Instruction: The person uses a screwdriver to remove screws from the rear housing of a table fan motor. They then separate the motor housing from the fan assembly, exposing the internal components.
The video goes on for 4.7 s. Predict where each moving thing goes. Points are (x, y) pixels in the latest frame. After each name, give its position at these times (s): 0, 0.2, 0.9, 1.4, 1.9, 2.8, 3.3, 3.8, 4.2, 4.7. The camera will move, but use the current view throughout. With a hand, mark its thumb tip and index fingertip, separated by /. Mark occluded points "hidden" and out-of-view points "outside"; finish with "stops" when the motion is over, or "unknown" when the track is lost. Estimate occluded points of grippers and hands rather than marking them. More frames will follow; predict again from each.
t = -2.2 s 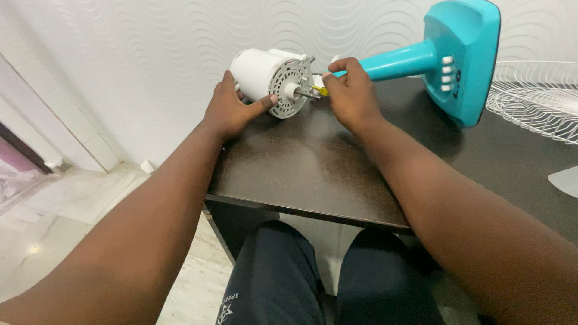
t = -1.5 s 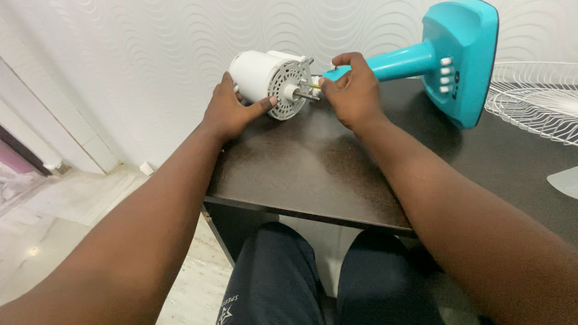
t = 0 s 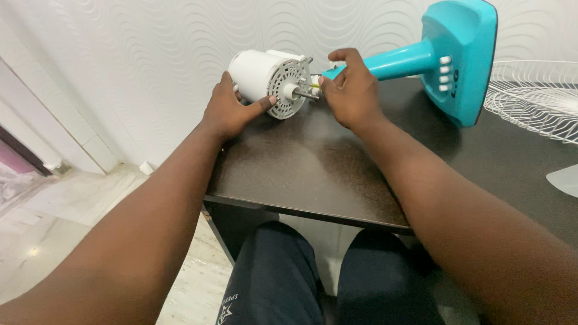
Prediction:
yellow-handled screwdriver: (317, 87) (316, 85) (319, 86) (318, 86) (321, 87) (321, 89) (321, 89) (319, 91) (322, 81) (310, 96)
left hand: (274, 102)/(241, 77) (275, 101)/(240, 76) (274, 101)/(240, 75) (275, 101)/(241, 75) (276, 103)/(241, 77) (275, 103)/(239, 76) (276, 103)/(243, 76) (276, 104)/(239, 80) (276, 102)/(240, 79) (272, 96)/(229, 75)
right hand: (324, 81)/(334, 62) (322, 80)/(332, 61) (318, 87)/(327, 60) (322, 82)/(334, 59) (325, 77)/(335, 65) (324, 78)/(328, 69) (328, 78)/(334, 66) (322, 84)/(326, 75) (324, 77)/(331, 71) (303, 96)/(308, 91)

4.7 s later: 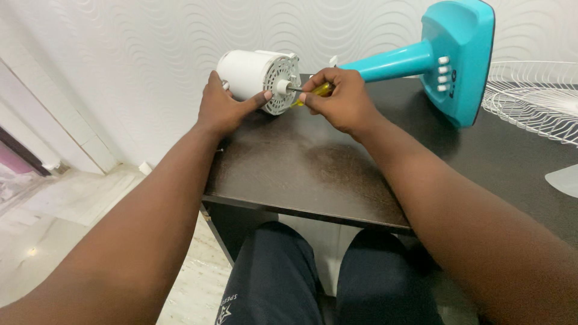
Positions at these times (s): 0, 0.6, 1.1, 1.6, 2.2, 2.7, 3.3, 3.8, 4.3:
yellow-handled screwdriver: (309, 97) (298, 96) (297, 98) (295, 109) (297, 99) (301, 105) (296, 103) (294, 100) (301, 99)
right hand: (302, 97)/(306, 91) (307, 95)/(311, 91) (307, 97)/(309, 93) (303, 114)/(304, 111) (309, 92)/(310, 80) (309, 101)/(310, 103) (301, 97)/(304, 110) (296, 96)/(306, 102) (297, 105)/(307, 102)

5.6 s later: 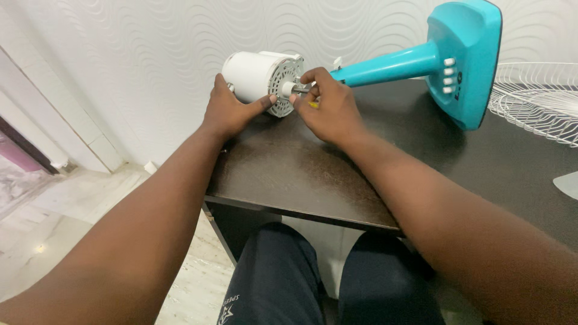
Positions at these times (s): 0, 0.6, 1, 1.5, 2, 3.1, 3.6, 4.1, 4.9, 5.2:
yellow-handled screwdriver: (308, 103) (297, 103) (308, 104) (306, 105) (299, 90) (286, 93) (291, 103) (299, 105) stops
left hand: (274, 101)/(229, 77) (273, 100)/(232, 77) (274, 100)/(230, 78) (274, 101)/(229, 80) (234, 86)/(220, 75) (235, 86)/(220, 76) (234, 89)/(220, 77) (229, 87)/(212, 77) stops
right hand: (294, 99)/(304, 81) (302, 98)/(306, 86) (295, 101)/(302, 82) (301, 109)/(304, 94) (293, 101)/(295, 94) (291, 103)/(290, 88) (295, 111)/(304, 100) (301, 112)/(304, 104) (304, 106)/(306, 110) (301, 106)/(305, 106)

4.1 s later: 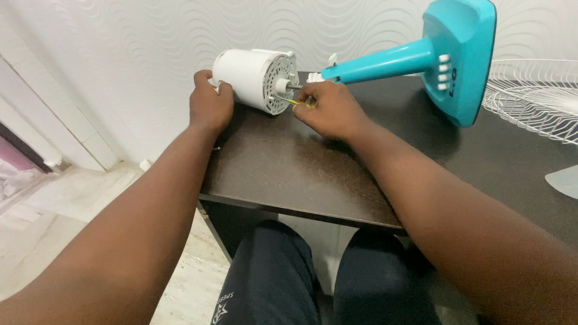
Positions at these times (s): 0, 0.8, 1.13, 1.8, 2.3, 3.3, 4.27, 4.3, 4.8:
yellow-handled screwdriver: (294, 102) (293, 100) (293, 99) (300, 101) (298, 100) (293, 89) (304, 115) stops
small silver screw: (272, 97) (272, 97) (272, 97) (272, 97) (272, 97) (272, 97) (284, 102) stops
right hand: (297, 109)/(300, 102) (300, 103)/(302, 108) (297, 104)/(300, 103) (290, 105)/(296, 80) (294, 107)/(293, 69) (289, 101)/(286, 105) (285, 94)/(289, 96) stops

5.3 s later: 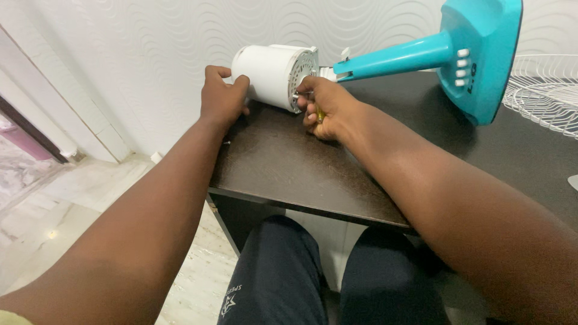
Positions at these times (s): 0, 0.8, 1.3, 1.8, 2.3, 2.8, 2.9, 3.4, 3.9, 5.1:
yellow-handled screwdriver: (319, 112) (318, 112) (326, 118) (279, 110) (260, 115) (259, 126) (260, 124) (258, 124) (254, 127) (286, 80)
small silver screw: (296, 96) (296, 96) (283, 113) (269, 130) hidden hidden hidden hidden hidden (247, 146)
right hand: (299, 89)/(302, 92) (299, 90)/(302, 94) (303, 93)/(306, 96) (277, 133)/(280, 126) (259, 131)/(254, 127) (261, 141)/(260, 135) (260, 137)/(257, 134) (252, 141)/(255, 138) (246, 149)/(248, 133) (284, 91)/(292, 76)

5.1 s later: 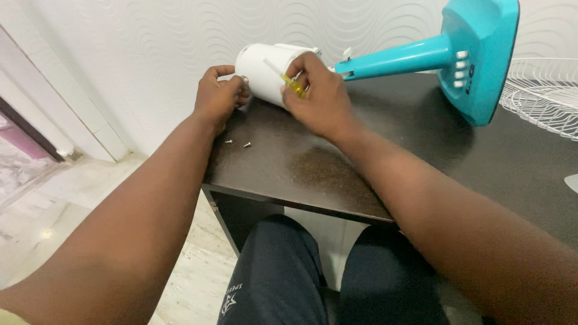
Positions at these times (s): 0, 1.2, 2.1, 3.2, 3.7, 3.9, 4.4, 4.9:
yellow-handled screwdriver: (287, 79) (321, 81) (322, 79) (326, 82) (327, 83) (322, 82) (331, 66) (333, 71)
right hand: (285, 91)/(293, 76) (329, 84)/(331, 84) (325, 74)/(333, 62) (336, 75)/(334, 75) (327, 79)/(330, 83) (325, 83)/(332, 68) (323, 73)/(328, 87) (316, 80)/(319, 86)

